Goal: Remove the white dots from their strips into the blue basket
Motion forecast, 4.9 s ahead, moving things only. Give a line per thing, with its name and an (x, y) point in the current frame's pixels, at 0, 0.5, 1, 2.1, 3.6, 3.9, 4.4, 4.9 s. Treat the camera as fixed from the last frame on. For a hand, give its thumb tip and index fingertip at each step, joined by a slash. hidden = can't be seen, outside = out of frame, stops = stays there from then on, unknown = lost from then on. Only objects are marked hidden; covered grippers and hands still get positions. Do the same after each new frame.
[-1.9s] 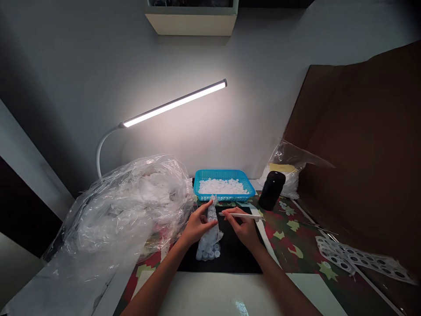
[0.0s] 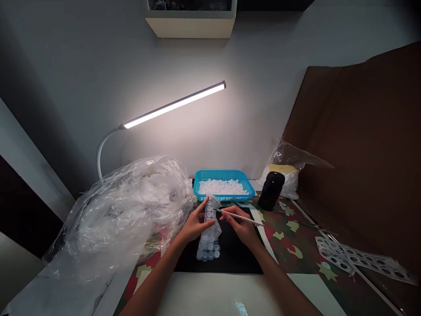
white-handled craft knife: (240, 217) (235, 223) (230, 229) (233, 221) (232, 218) (243, 210) (245, 221) (243, 217)
left hand: (216, 221)/(208, 197) (216, 223)/(206, 198) (219, 227)/(211, 200) (218, 226)/(210, 198) (201, 212)/(205, 196) (214, 222)/(219, 219) (214, 227)/(217, 221) (220, 233)/(214, 212)
right hand: (226, 213)/(222, 213) (220, 222)/(215, 221) (217, 226)/(213, 226) (219, 223)/(215, 223) (226, 217)/(222, 221) (235, 209)/(229, 206) (240, 217)/(232, 212) unknown

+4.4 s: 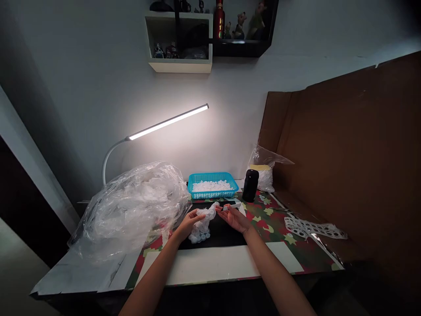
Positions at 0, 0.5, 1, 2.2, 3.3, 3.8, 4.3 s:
white-handled craft knife: (229, 207) (227, 205) (226, 202) (225, 207) (231, 213) (231, 211) (229, 217)
left hand: (205, 213)/(207, 210) (210, 217)/(204, 203) (209, 214)/(211, 204) (206, 212)/(206, 204) (208, 217)/(208, 201) stops

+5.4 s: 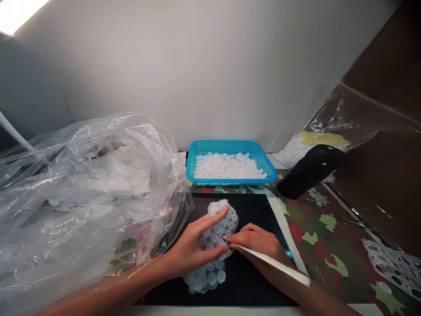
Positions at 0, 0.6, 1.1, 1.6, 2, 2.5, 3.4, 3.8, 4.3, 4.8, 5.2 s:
white-handled craft knife: (266, 258) (286, 258) (279, 259) (293, 264) (284, 270) (292, 266) (277, 263) (276, 258) (305, 242) (279, 264) (275, 250)
left hand: (226, 250)/(228, 208) (224, 246)/(222, 202) (225, 249)/(225, 203) (225, 249)/(226, 204) (225, 248)/(225, 203) (226, 249)/(224, 203) (227, 248)/(224, 202) (226, 244)/(221, 201) (223, 233)/(226, 208) (226, 242)/(226, 205) (221, 235)/(225, 203)
right hand: (237, 246)/(227, 240) (250, 247)/(240, 240) (243, 245)/(234, 238) (251, 249)/(240, 242) (244, 256)/(232, 250) (250, 251)/(240, 245) (241, 250)/(232, 245) (243, 245)/(234, 239) (263, 233)/(258, 237) (242, 252)/(232, 246) (244, 236)/(234, 231)

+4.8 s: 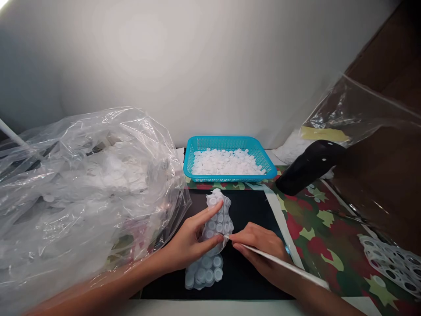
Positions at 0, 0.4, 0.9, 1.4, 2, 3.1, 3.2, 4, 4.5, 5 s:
translucent white sheet of dots: (211, 239) (211, 239) (211, 237) (219, 230) (225, 240) (224, 243) stops
white-handled craft knife: (275, 260) (271, 246) (278, 236) (284, 240) (294, 234) (280, 262) (280, 263) (287, 258) (285, 261) (271, 260)
left hand: (222, 238)/(223, 202) (217, 231)/(222, 199) (218, 232)/(213, 195) (219, 230)/(215, 195) (225, 241)/(227, 214) (226, 245)/(229, 218) (225, 245)/(230, 218) (226, 245)/(228, 216) (226, 246)/(227, 216) (226, 249)/(230, 218)
right hand: (239, 247)/(229, 242) (240, 231)/(231, 227) (254, 213)/(245, 203) (248, 220)/(259, 219) (262, 205)/(265, 202) (236, 245)/(226, 238) (235, 245)/(225, 238) (241, 243)/(231, 238) (240, 244)/(231, 240) (234, 244)/(226, 242)

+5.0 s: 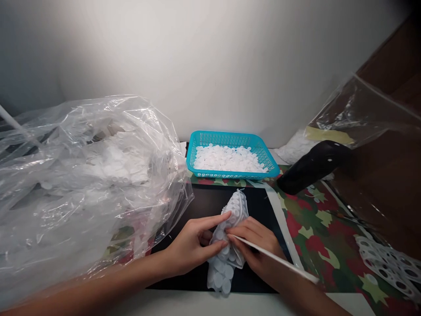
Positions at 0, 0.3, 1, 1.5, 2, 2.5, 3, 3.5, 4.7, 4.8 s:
translucent white sheet of dots: (226, 240) (225, 239) (224, 234) (220, 229) (222, 235) stops
white-handled craft knife: (272, 255) (300, 222) (270, 213) (264, 221) (271, 222) (291, 246) (294, 252) (299, 254) (292, 258) (289, 257)
left hand: (228, 244)/(232, 214) (226, 237)/(228, 207) (214, 215)/(220, 211) (212, 208)/(213, 200) (225, 225)/(223, 204) (229, 236)/(227, 204) (230, 240)/(228, 205) (228, 234)/(225, 202) (228, 231)/(221, 194) (228, 232)/(222, 194)
right hand: (236, 239)/(227, 237) (260, 219)/(253, 222) (249, 215)/(241, 218) (242, 225)/(233, 229) (247, 225)/(238, 228) (245, 235)/(237, 233) (246, 238)/(237, 233) (249, 237)/(240, 233) (246, 239)/(236, 235) (244, 239)/(233, 235)

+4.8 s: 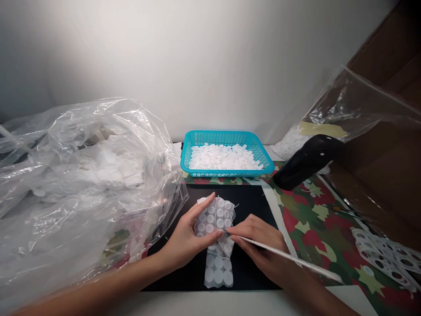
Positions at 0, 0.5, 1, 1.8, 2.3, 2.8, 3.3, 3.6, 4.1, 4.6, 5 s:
white-handled craft knife: (282, 254) (277, 248) (273, 240) (272, 233) (275, 230) (272, 240) (265, 247) (281, 232) (292, 218) (296, 223) (275, 250)
left hand: (222, 231)/(216, 193) (223, 235)/(218, 198) (217, 227)/(214, 193) (213, 220)/(207, 197) (213, 221)/(220, 214) (219, 228)/(222, 210) (220, 233)/(226, 214) (218, 225)/(223, 207) (206, 221)/(218, 209) (215, 228)/(217, 206) (219, 235)/(221, 209)
right hand: (237, 238)/(226, 234) (235, 237)/(226, 234) (237, 233)/(229, 230) (235, 229)/(226, 225) (237, 226)/(230, 224) (235, 232)/(224, 225) (231, 233)/(220, 229) (241, 225)/(233, 226) (250, 216)/(242, 217) (251, 216)/(244, 215) (233, 239)/(222, 233)

